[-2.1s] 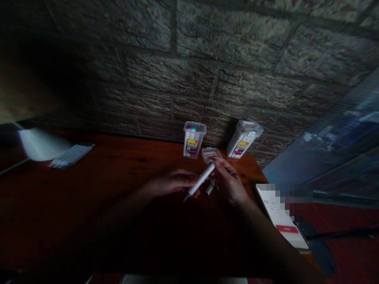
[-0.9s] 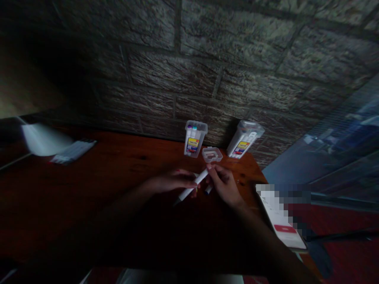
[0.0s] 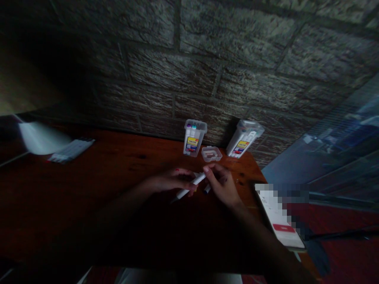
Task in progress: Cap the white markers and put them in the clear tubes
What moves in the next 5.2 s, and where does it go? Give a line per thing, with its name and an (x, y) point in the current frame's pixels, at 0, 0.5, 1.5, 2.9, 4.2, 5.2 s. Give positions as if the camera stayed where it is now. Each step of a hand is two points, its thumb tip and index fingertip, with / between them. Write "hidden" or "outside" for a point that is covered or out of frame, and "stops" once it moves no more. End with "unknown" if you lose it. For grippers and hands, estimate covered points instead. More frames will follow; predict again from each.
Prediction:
white marker: (189, 186) (191, 186) (190, 189) (191, 170) (218, 163) (221, 160)
left hand: (197, 188)/(197, 186) (197, 188)/(198, 186) (197, 191)/(199, 191) (191, 167)/(202, 166) (186, 153)/(196, 164) (189, 155)/(196, 167)
right hand: (204, 168)/(203, 172) (205, 166)/(205, 174) (196, 183)/(198, 183) (204, 166)/(198, 186) (220, 155)/(210, 162) (225, 154)/(215, 157)

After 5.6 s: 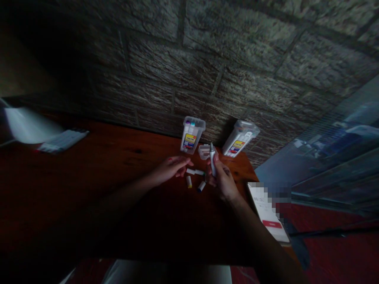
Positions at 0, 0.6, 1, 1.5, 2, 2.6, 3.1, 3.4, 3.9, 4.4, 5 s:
white marker: (213, 162) (208, 164) (188, 155) (187, 161) (187, 165) (185, 164) (185, 164) (187, 166) (188, 167) (190, 170) (205, 151)
white cap with yellow end: hidden hidden hidden (214, 178) (215, 173) (212, 165) (209, 169) (202, 173) (200, 175) (202, 175) hidden
left hand: (191, 160)/(193, 167) (197, 167)/(197, 166) (186, 151)/(190, 154) (193, 165)/(192, 166) (192, 170)/(192, 169) (189, 168)/(191, 163) (188, 168)/(192, 163) (188, 168)/(196, 165) (187, 168)/(194, 167) (190, 170)/(195, 170) (193, 174)/(197, 171)
right hand: (215, 157)/(208, 165) (210, 156)/(202, 172) (199, 161)/(193, 170) (213, 169)/(213, 157) (211, 165)/(210, 160) (205, 170)/(200, 163) (204, 173)/(197, 168) (197, 178)/(190, 172) (193, 177)/(187, 170) (193, 176)/(188, 171) (209, 160)/(200, 162)

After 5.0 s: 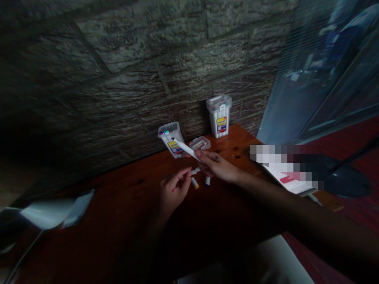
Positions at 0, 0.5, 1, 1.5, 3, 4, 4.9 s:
white marker: (188, 150) (197, 152) (200, 152) (199, 148) (205, 160) (199, 155) (201, 165)
white cap with yellow end: hidden hidden hidden hidden (194, 169) (189, 166) (199, 180)
left hand: (190, 176)/(192, 171) (189, 174)/(191, 171) (190, 174)/(192, 171) (192, 175)/(194, 173) (192, 175)/(193, 170) (189, 170)/(189, 167) (205, 190)/(196, 164)
right hand: (195, 156)/(190, 161) (197, 149)/(193, 156) (197, 147)/(196, 159) (198, 148)/(196, 155) (194, 152)/(196, 163) (197, 154)/(193, 153) (195, 153)/(201, 162)

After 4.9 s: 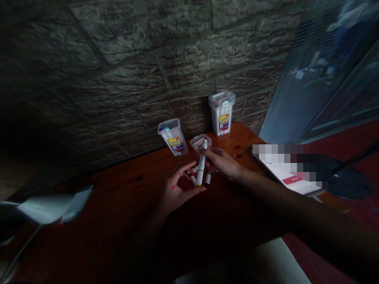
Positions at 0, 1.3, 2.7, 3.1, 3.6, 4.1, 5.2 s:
white marker: (202, 163) (197, 183) (170, 158) (178, 163) (184, 167) (186, 165) (199, 178)
white cap with yellow end: (200, 178) (202, 201) hidden hidden hidden hidden hidden
white cap with yellow end: (194, 181) hidden (195, 182) (198, 168) (203, 148) (198, 156) (215, 174)
left hand: (205, 189)/(196, 162) (212, 215)/(196, 160) (176, 160)/(173, 157) (181, 164)/(183, 165) (187, 168)/(187, 169) (189, 170)/(188, 167) (201, 181)/(203, 172)
right hand: (196, 150)/(202, 160) (187, 173)/(190, 180) (197, 192)/(189, 181) (196, 162)/(191, 160) (203, 139)/(202, 151) (197, 151)/(197, 156) (211, 134)/(200, 158)

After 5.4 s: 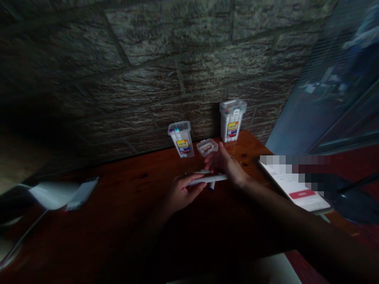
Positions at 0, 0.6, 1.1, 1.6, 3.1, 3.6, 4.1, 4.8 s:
white marker: (205, 180) (209, 185) (208, 185) (208, 184) (202, 178) (196, 165) (196, 162) (200, 164)
white cap with yellow end: hidden (192, 188) (190, 187) (191, 187) (187, 183) (181, 174) (182, 170) (186, 176)
white cap with yellow end: (221, 177) (226, 183) (225, 182) (225, 181) (216, 173) (212, 154) stops
left hand: (204, 184)/(207, 177) (207, 189)/(208, 183) (207, 190)/(207, 185) (206, 187)/(207, 183) (202, 181)/(201, 177) (191, 171)/(191, 165) (191, 170)/(190, 164) (193, 173)/(194, 168)
right hand: (219, 140)/(206, 163) (228, 133)/(214, 157) (225, 138)/(213, 162) (230, 135)/(216, 159) (215, 144)/(210, 163) (208, 153)/(208, 155) (212, 147)/(211, 152) (212, 145)/(213, 153)

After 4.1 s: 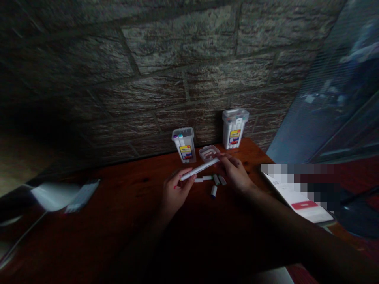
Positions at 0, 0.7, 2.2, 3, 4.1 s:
white marker: (200, 169) (203, 172) (193, 103) (184, 124) (187, 145)
white cap with yellow end: (185, 177) (189, 183) (185, 123) hidden hidden
white cap with yellow end: (214, 161) (216, 161) (203, 81) (185, 111) (186, 134)
left hand: (194, 177)/(193, 171) (196, 180)/(197, 175) (180, 165)/(186, 167) stops
right hand: (216, 155)/(214, 160) (216, 154)/(216, 161) (186, 116)/(193, 112) (186, 129)/(187, 102) (183, 135)/(182, 137)

